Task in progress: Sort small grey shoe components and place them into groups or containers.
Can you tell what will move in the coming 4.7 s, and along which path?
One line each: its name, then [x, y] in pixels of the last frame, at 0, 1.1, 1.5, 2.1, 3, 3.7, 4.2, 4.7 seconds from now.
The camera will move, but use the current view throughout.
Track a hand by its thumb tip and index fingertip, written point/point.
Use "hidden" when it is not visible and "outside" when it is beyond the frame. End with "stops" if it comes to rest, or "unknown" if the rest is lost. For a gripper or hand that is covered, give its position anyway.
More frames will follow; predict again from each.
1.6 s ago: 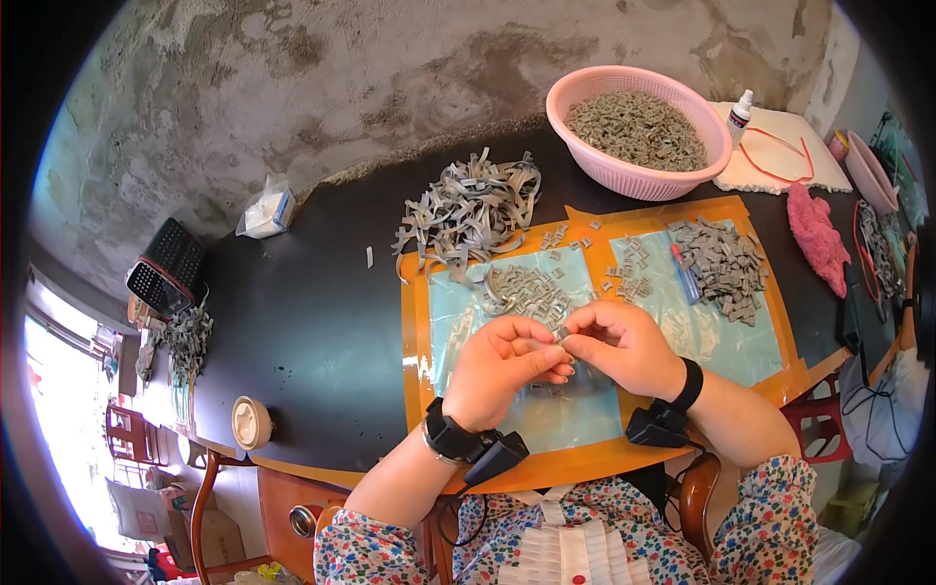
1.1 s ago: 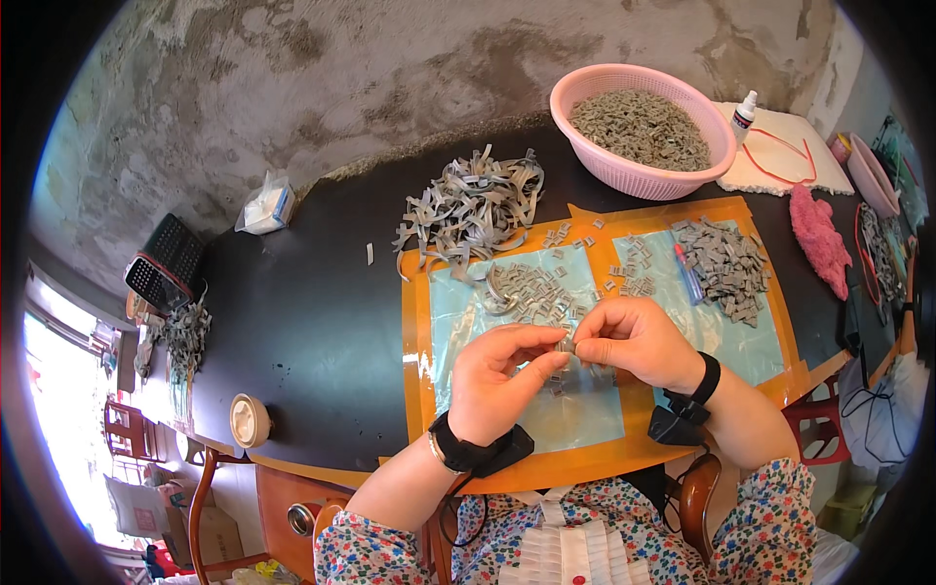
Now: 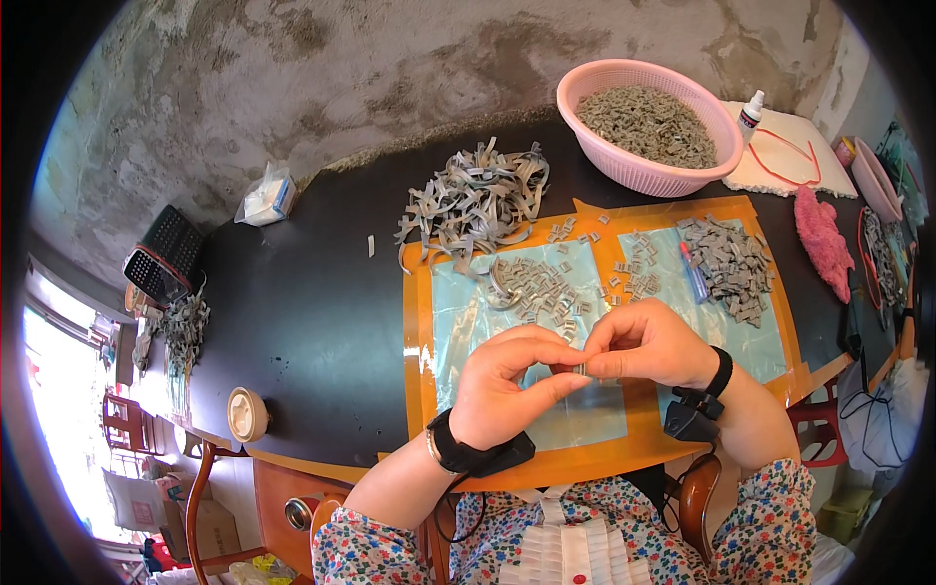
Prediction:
grey strap with small metal buckle: [581, 367] [598, 368] [585, 362] [575, 364] [578, 372] [574, 356] [571, 349] [573, 346]
left hand: [571, 386]/[578, 360] [574, 378]/[576, 354] [571, 376]/[570, 355] [568, 375]/[574, 355] [572, 387]/[575, 362] [565, 368]/[565, 346] [558, 360]/[561, 343] [559, 358]/[555, 341]
right hand: [595, 369]/[586, 363] [612, 372]/[599, 359] [612, 366]/[605, 359] [593, 378]/[593, 367] [591, 376]/[589, 373] [587, 360]/[584, 349] [591, 345]/[581, 349] [599, 333]/[582, 348]

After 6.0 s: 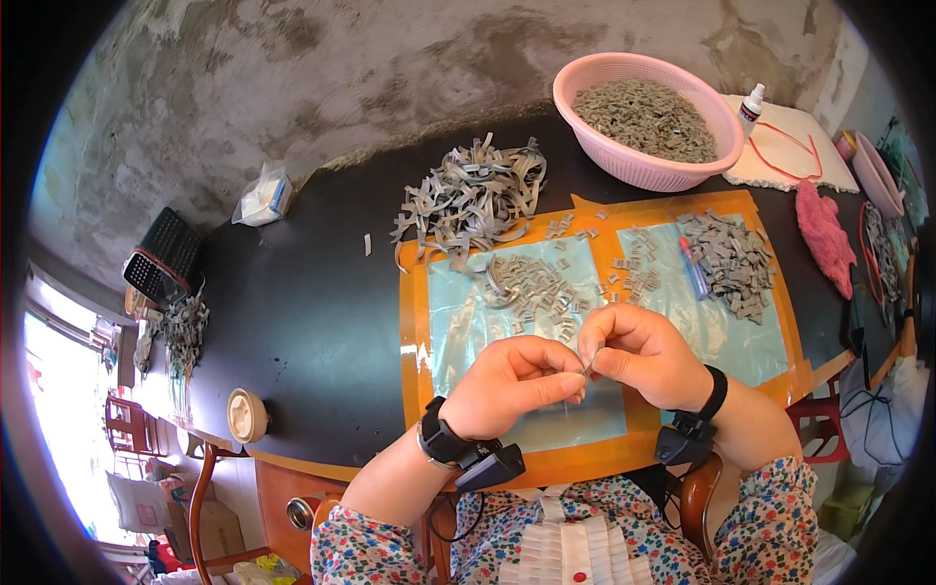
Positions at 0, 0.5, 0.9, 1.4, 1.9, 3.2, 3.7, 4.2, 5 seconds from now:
right hand: [595, 360]/[593, 356] [590, 382]/[586, 375] [588, 372]/[590, 365] [588, 369]/[594, 360] [594, 378]/[597, 369] [598, 380]/[600, 371] [598, 383]/[603, 372] [596, 376]/[600, 365] [591, 360]/[592, 351]

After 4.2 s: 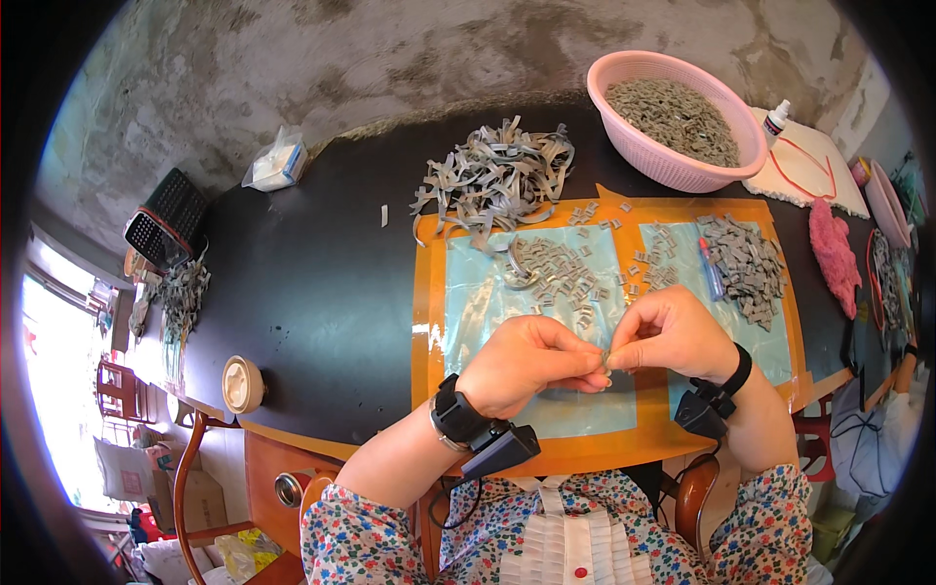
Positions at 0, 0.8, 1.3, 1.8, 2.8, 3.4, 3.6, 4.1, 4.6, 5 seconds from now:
grey strap with small metal buckle: [605, 361] [604, 347] [610, 351] [610, 350] [602, 338] stops
left hand: [592, 359]/[599, 362] [590, 347]/[589, 342] [583, 357]/[595, 347] [583, 360]/[593, 352] [578, 341]/[582, 340] [586, 338]/[584, 324] [584, 344]/[584, 332] [582, 345]/[582, 345] [575, 332]/[583, 331] [581, 341]/[585, 340]
right hand: [615, 364]/[619, 355] [613, 348]/[613, 339] [618, 356]/[621, 347] [617, 358]/[618, 346] [602, 345]/[610, 332] [609, 346]/[615, 325] [605, 357]/[610, 319] [605, 352]/[611, 333] [610, 346]/[618, 326] [606, 352]/[609, 329]

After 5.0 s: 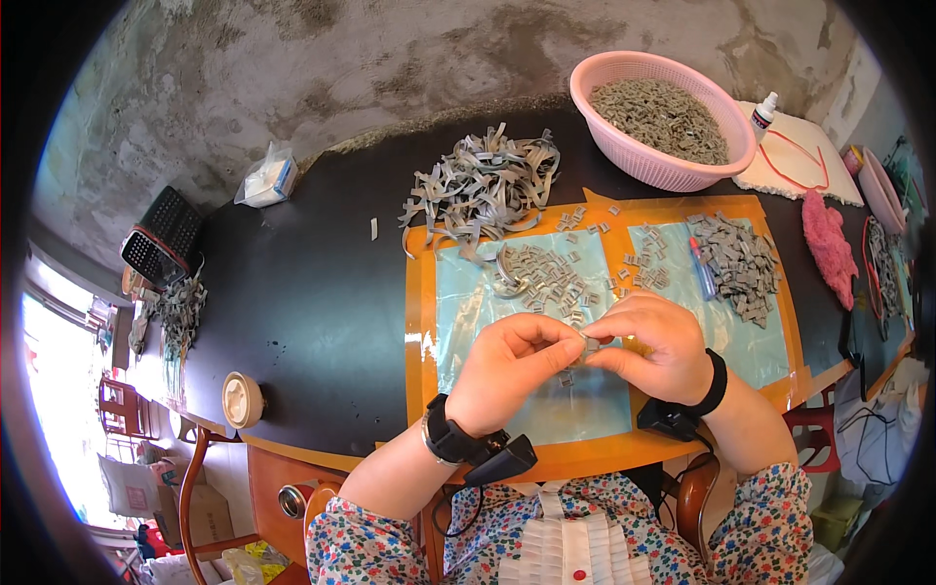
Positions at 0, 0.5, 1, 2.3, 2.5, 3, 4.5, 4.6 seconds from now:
grey strap with small metal buckle: [592, 344] [590, 354] [584, 340] [555, 343] [557, 343] hidden hidden hidden
grey fabric strap: [503, 275] [503, 275] [503, 275] [503, 275] [503, 275] [503, 265] [548, 321] [548, 322]
left hand: [571, 348]/[576, 347] [569, 352]/[578, 355] [566, 342]/[570, 339] [528, 333]/[525, 324] [517, 314]/[513, 302] [507, 277]/[494, 263] [540, 329]/[536, 324] [541, 327]/[537, 322]
right hand: [597, 358]/[598, 336] [601, 363]/[596, 350] [594, 358]/[594, 339] [564, 357]/[562, 342] [563, 355]/[561, 341] [559, 342]/[550, 318] [570, 310]/[587, 307] [570, 310]/[587, 307]

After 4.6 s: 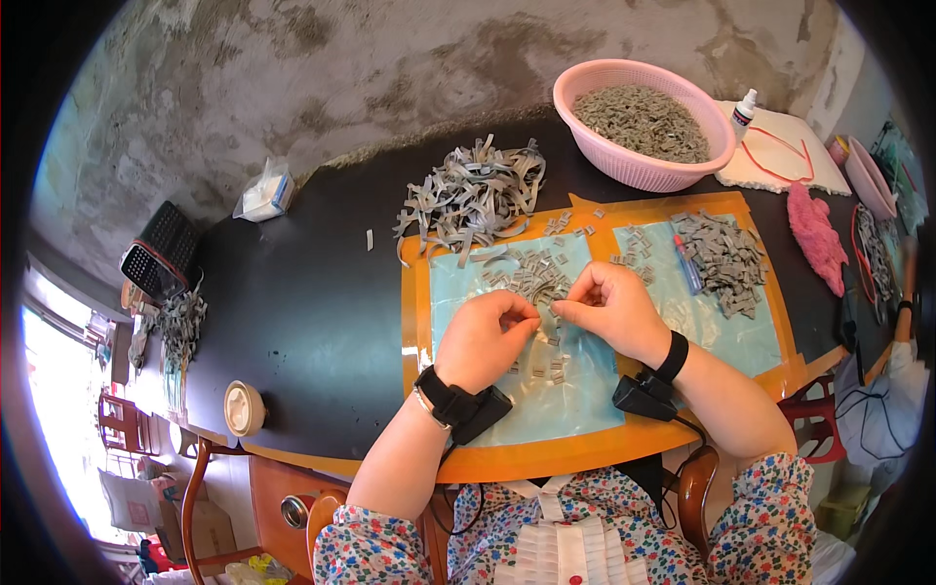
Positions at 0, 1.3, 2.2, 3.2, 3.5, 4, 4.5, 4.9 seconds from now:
grey fabric strap: [535, 317] [553, 309] [559, 315] [563, 311] [563, 312] [560, 307] [570, 318] [567, 322]
small metal buckle: [553, 306] [555, 311] [559, 319] [562, 322] [558, 323] [552, 325] [563, 324] [565, 326]
left hand: [531, 327]/[528, 323] [536, 313]/[541, 303] [541, 320]/[547, 313] [552, 336]/[548, 309] stops
right hand: [558, 309]/[575, 305] [567, 314]/[559, 303] [570, 318]/[564, 307] [574, 317]/[570, 303] [572, 319]/[573, 306] [576, 313]/[567, 296] [588, 317]/[578, 314] [580, 326]/[578, 330]

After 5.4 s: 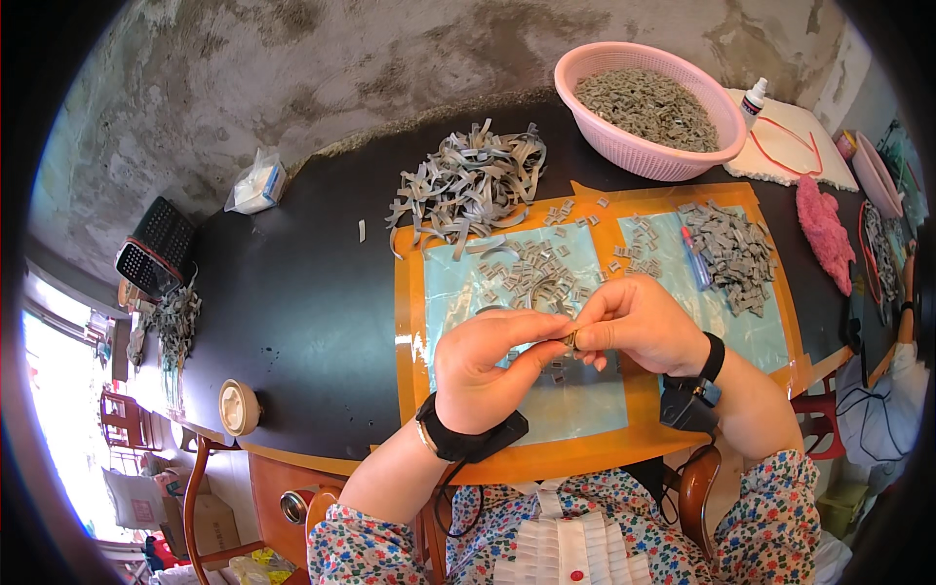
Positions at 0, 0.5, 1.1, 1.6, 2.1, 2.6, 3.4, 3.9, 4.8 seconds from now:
grey fabric strap: [569, 339] [560, 330] [566, 318] [570, 319] [558, 325] [568, 312] [571, 331] [572, 331] [570, 355]
small metal buckle: [570, 341] [563, 331] [563, 326] [558, 329] [553, 333] [565, 331] [571, 343] [573, 341] [569, 356]
left hand: [550, 349]/[554, 323] [550, 339]/[553, 304] [551, 334]/[553, 311] unknown
right hand: [580, 338]/[580, 340] [574, 333]/[579, 323] [581, 316]/[580, 317] [593, 302]/[581, 313] [583, 315]/[572, 296] [577, 330]/[559, 311] [585, 317]/[579, 329] [582, 327]/[576, 333] [581, 353]/[581, 345]

